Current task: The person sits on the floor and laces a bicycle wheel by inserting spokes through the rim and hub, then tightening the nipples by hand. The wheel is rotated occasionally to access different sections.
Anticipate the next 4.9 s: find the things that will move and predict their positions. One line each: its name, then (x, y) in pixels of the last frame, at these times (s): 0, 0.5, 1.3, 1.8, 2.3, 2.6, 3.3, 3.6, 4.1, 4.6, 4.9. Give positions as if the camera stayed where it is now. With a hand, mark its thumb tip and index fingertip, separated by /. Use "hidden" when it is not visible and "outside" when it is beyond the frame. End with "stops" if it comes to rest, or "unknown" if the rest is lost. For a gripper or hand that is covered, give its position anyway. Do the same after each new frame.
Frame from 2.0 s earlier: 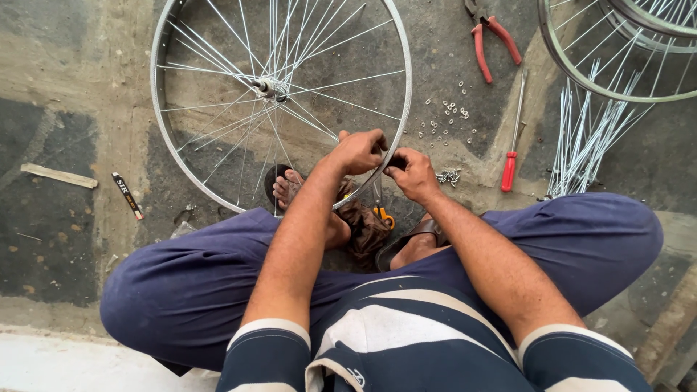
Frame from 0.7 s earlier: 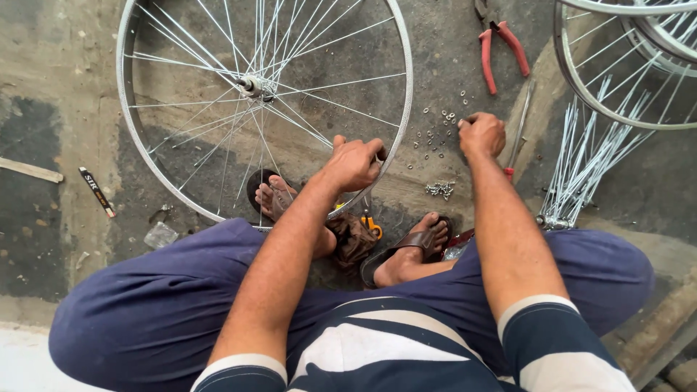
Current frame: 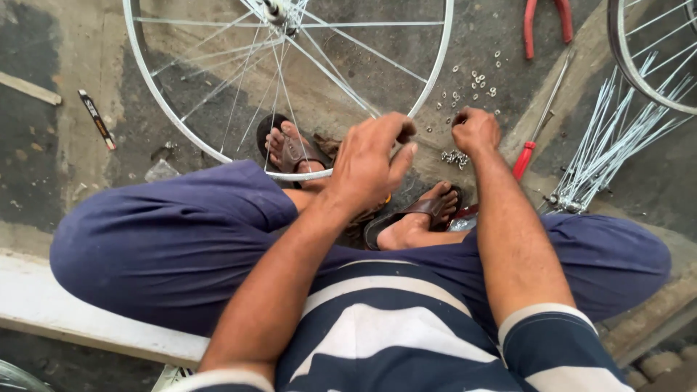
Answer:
silver spoked bicycle wheel: (283, 15) (283, 15) (283, 15) (283, 15) (283, 15) (283, 15) (281, 11) (279, 13) (260, 22) stops
small metal spoke nipple: hidden hidden (424, 113) (429, 127) (428, 123) (430, 117) (413, 126) (405, 134) (405, 134) (406, 132) hidden
left hand: (415, 145)/(410, 127) (367, 85)/(361, 78) (403, 120)/(403, 101) (415, 122)/(421, 115) (420, 122)/(428, 112) (406, 112)/(405, 99) (386, 119)/(376, 110) (384, 120)/(375, 111) (397, 108)/(388, 99) stops
right hand: (461, 127)/(455, 121) (442, 149)/(445, 147) (436, 112)/(433, 109) (438, 125)/(441, 120) (429, 126)/(434, 117) (430, 126)/(435, 113) (422, 129)/(422, 118) (409, 135)/(410, 128) (406, 132)/(417, 128) stops

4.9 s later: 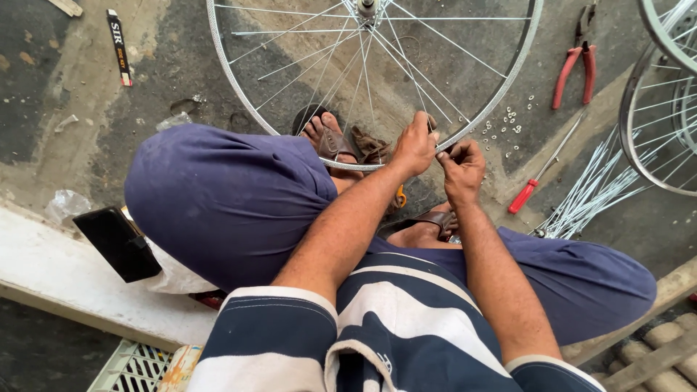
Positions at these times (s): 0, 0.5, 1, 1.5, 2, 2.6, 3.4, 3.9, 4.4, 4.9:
silver spoked bicycle wheel: (370, 12) (362, 4) outside outside outside outside outside (368, 1) (387, 2) (382, 13)
left hand: (435, 133)/(428, 122) (427, 133)/(423, 125) (436, 132)/(429, 124) (438, 131)/(431, 124) (437, 132)/(433, 126) (436, 132)/(432, 124) (437, 129)/(431, 123) (436, 146)/(431, 143) (432, 134)/(426, 132) (429, 137)/(420, 133)

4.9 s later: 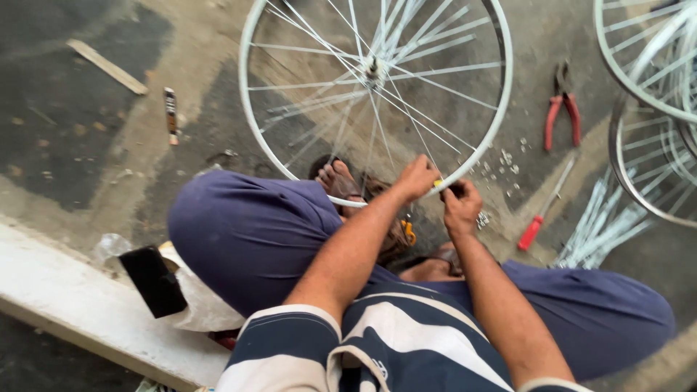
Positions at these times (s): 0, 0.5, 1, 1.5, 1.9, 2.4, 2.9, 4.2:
silver spoked bicycle wheel: (374, 74) (379, 75) (376, 79) (372, 77) (374, 72) (375, 66) (375, 70) (462, 38)
left hand: (436, 171)/(429, 168) (434, 173)/(424, 161) (432, 186)/(441, 166) (428, 179)/(434, 162) (425, 175)/(433, 160) (424, 175)/(430, 160) (421, 174)/(429, 161) (552, 40)/(532, 50)
right hand: (445, 187)/(449, 182) (440, 187)/(450, 182) (437, 188)/(443, 181) (427, 188)/(437, 178) (427, 189)/(437, 178) (422, 186)/(432, 175) (424, 184)/(432, 172) (524, 186)/(544, 176)

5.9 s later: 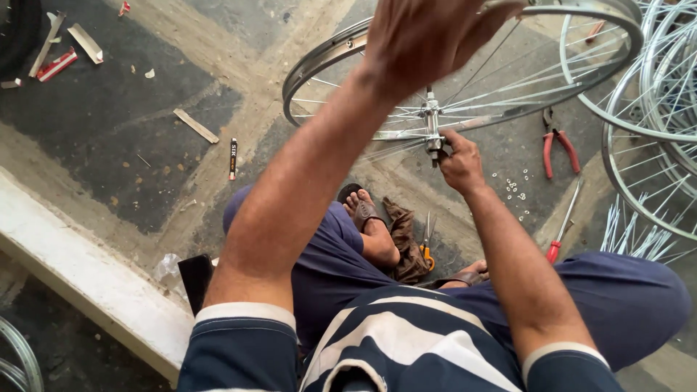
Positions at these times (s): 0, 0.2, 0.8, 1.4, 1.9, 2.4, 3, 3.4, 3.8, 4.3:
silver spoked bicycle wheel: (441, 93) (452, 89) (455, 96) (415, 106) (397, 106) (402, 110) (418, 106) (419, 110) (414, 107) (416, 113)
left hand: (501, 33)/outside (448, 133)/(456, 115) (431, 121)/(433, 119) (404, 107)/(406, 107) (394, 89)/(395, 96) (406, 123)/(379, 112) (412, 146)/(389, 134) (400, 144)/(398, 130) (406, 143)/(409, 139) (413, 159)/(412, 169)
right hand: (433, 153)/(436, 135) (437, 147)/(435, 142) (452, 142)/(456, 135) (453, 168)/(458, 162) (428, 189)/(430, 190) (406, 206)/(406, 209) (421, 128)/(427, 121) (411, 140)/(420, 131) (409, 161)/(433, 145) (415, 197)/(408, 198)

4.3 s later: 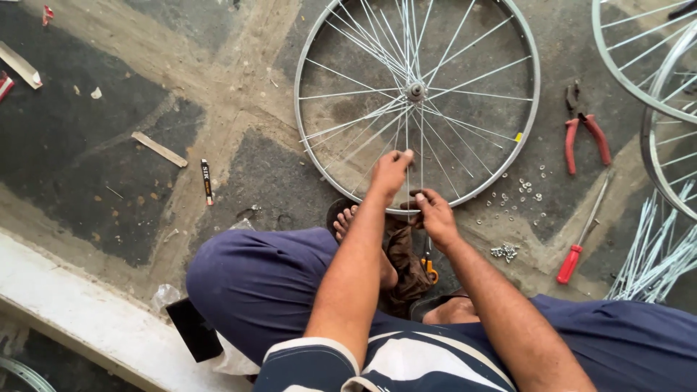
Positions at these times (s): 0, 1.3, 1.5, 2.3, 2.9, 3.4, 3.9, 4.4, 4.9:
silver spoked bicycle wheel: (416, 93) (399, 92) (389, 95) (360, 132) (358, 129) (359, 122) stops
left hand: (415, 151)/(415, 159) (415, 182)/(401, 166) (413, 203)/(404, 200) (424, 208)/(415, 202) (431, 202)/(423, 197) (436, 197)/(426, 191) stops
right hand: (419, 195)/(412, 193) (468, 184)/(494, 170) (464, 184)/(485, 167) (508, 194)/(513, 193) (516, 187)/(516, 184) (513, 183)/(519, 178) (516, 183)/(520, 179) (510, 179)/(520, 174) (516, 181)/(523, 174)

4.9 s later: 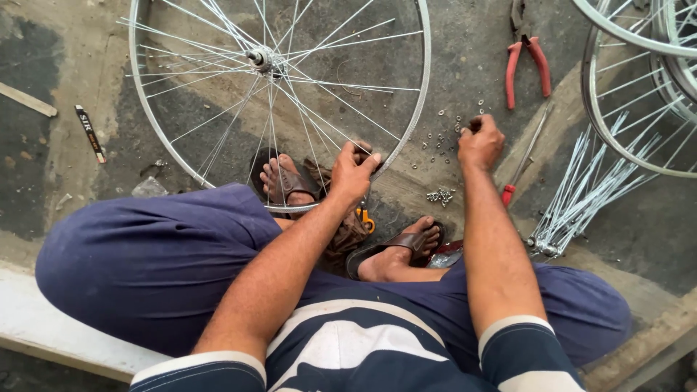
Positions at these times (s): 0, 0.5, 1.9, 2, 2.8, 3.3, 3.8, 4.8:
right hand: (467, 132)/(475, 124) (469, 127)/(480, 112) (467, 133)/(472, 132) (468, 133)/(474, 133) (488, 113)/(496, 110) (454, 171)/(451, 165) (438, 191)/(441, 188) (396, 172)/(400, 164)

